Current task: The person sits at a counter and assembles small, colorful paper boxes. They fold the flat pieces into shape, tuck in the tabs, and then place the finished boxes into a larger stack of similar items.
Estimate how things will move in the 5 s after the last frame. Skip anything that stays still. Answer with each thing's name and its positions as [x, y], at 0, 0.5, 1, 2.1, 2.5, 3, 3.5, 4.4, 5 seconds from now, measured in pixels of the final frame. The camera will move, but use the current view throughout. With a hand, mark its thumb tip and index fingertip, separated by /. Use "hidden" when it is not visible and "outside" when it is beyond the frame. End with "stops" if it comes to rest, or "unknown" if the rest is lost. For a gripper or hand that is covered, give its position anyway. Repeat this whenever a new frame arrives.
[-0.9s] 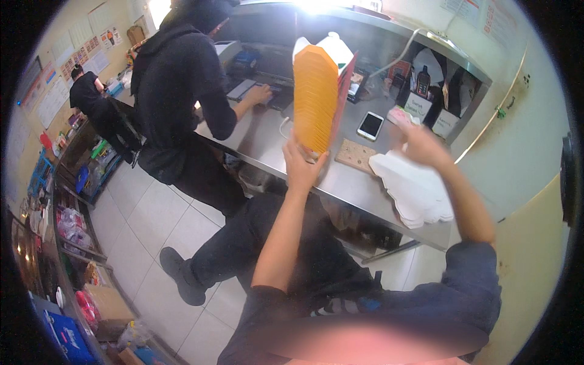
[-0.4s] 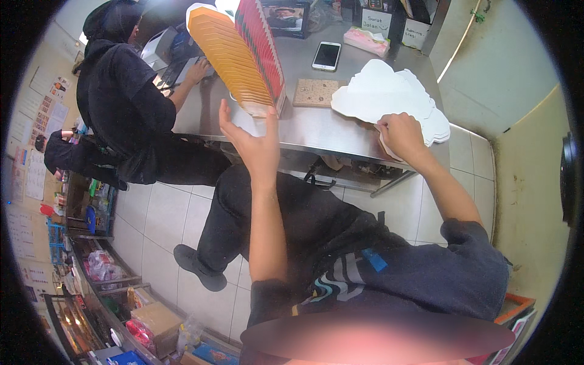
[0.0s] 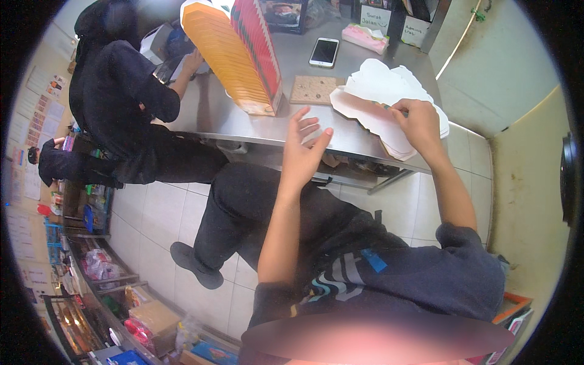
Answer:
colorful printed paper box: [379, 114] [242, 162] [183, 289] [209, 294] [238, 294] [212, 292] [227, 289] [212, 296] [226, 297]
left hand: [329, 130]/[305, 108] [234, 205]/[231, 194] [218, 294]/[184, 295] [192, 315]/[183, 324] [220, 287]/[213, 285] [205, 302]/[191, 308] [207, 299]/[199, 299] [224, 311]/[206, 315] [214, 302]/[216, 296]
right hand: [393, 113]/[394, 110] [288, 230]/[270, 170] [190, 281]/[182, 276] [222, 286]/[218, 283] [220, 281]/[220, 280] [219, 279]/[221, 275] [228, 286]/[209, 265] [212, 279]/[205, 269] [216, 278]/[212, 272]

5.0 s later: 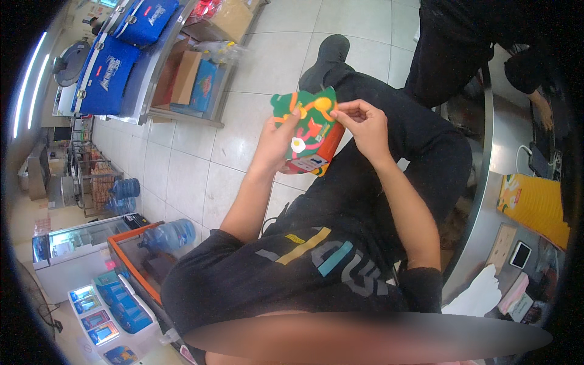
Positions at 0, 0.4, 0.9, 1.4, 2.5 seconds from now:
colorful printed paper box: [308, 130] [311, 125] [318, 126] [321, 125] [316, 120]
left hand: [298, 112]/[305, 112] [303, 110]/[311, 110] [313, 112]/[322, 114] [318, 109]/[327, 114] [314, 103]/[326, 104]

